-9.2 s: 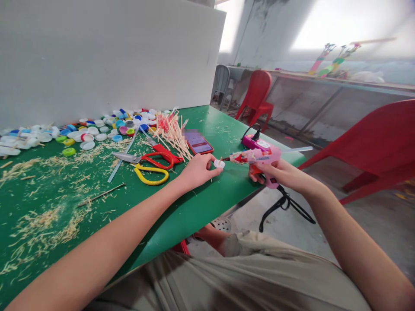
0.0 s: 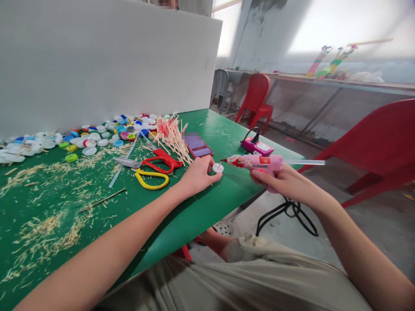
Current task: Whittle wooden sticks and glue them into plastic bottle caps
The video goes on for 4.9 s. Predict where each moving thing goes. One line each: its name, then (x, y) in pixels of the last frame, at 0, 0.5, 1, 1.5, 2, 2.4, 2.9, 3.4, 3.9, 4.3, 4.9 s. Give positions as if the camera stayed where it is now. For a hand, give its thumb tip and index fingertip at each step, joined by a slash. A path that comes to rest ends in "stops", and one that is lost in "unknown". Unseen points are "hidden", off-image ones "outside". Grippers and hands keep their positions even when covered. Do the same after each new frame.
pink hot glue gun: (261, 162) (262, 166) (262, 164) (262, 163) (245, 152) (226, 150) (222, 148) (223, 148) (222, 144) (225, 147) (227, 140)

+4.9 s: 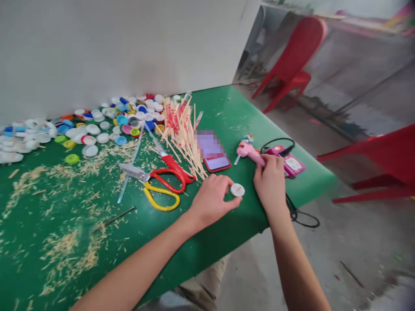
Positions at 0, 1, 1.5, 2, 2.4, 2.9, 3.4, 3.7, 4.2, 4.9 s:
pink hot glue gun: (250, 152) (249, 146) (250, 147) (250, 148) (247, 145) (245, 138) stops
white bottle cap with short stick: (237, 189) hidden hidden hidden outside stops
left hand: (238, 198)/(231, 191) outside outside outside outside (26, 142)/(34, 138) outside/(7, 131) outside outside/(13, 136) (63, 158)/(95, 165)
right hand: (261, 165)/(259, 156) (254, 159)/(260, 151) (254, 159)/(258, 150) (259, 159)/(259, 151) (257, 155)/(257, 150) (251, 146)/(252, 143) (194, 167)/(198, 166) (194, 162)/(199, 161) (198, 157)/(199, 159) (127, 193)/(126, 188)

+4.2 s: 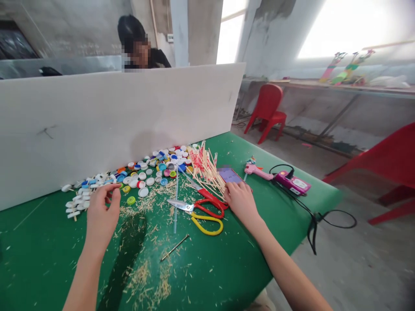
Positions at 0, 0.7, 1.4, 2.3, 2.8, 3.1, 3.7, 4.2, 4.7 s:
long wooden stick: hidden (173, 202) (143, 203) (142, 207) (142, 208) (141, 208) (142, 211) (140, 211) (149, 207)
red utility knife: (202, 191) (202, 191) (202, 191) (202, 191) (202, 191) (200, 193) (200, 187) (192, 197) (171, 210)
left hand: (119, 190)/(121, 187) (165, 197)/(171, 201) (124, 189)/(132, 196) (134, 194)/(137, 199) (131, 197)/(136, 202) (132, 197)/(136, 202) (135, 198)/(141, 203) (133, 196)/(138, 201) (146, 194)/(152, 199)
right hand: (227, 189)/(227, 191) (193, 220)/(187, 218) (177, 237)/(179, 240) (191, 219)/(189, 208) (204, 204)/(207, 192) (201, 196)/(206, 194) (205, 193)/(202, 183) (187, 207)/(188, 192) (173, 216)/(157, 208)

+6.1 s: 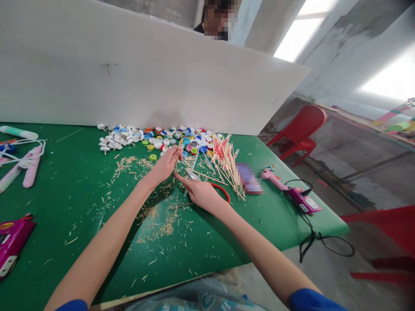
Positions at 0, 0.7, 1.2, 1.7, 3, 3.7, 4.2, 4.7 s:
long wooden stick: (176, 164) (173, 162) (180, 170) (178, 170) (180, 174) (177, 170) (150, 185) (148, 191)
red utility knife: (186, 181) (182, 186) (185, 187) (184, 186) (185, 186) (186, 185) (173, 201) (167, 208)
left hand: (180, 151)/(180, 159) (176, 148)/(175, 156) (184, 153)/(182, 159) (185, 154)/(182, 158) (189, 156)/(184, 159) (184, 149)/(180, 156) (154, 162)/(153, 169) (150, 168)/(150, 175)
right hand: (187, 186)/(176, 175) (185, 189)/(175, 174) (187, 189)/(176, 176) (188, 190)/(176, 176) (190, 192)/(176, 178) (186, 190)/(179, 174) (174, 204)/(162, 193) (170, 211)/(158, 199)

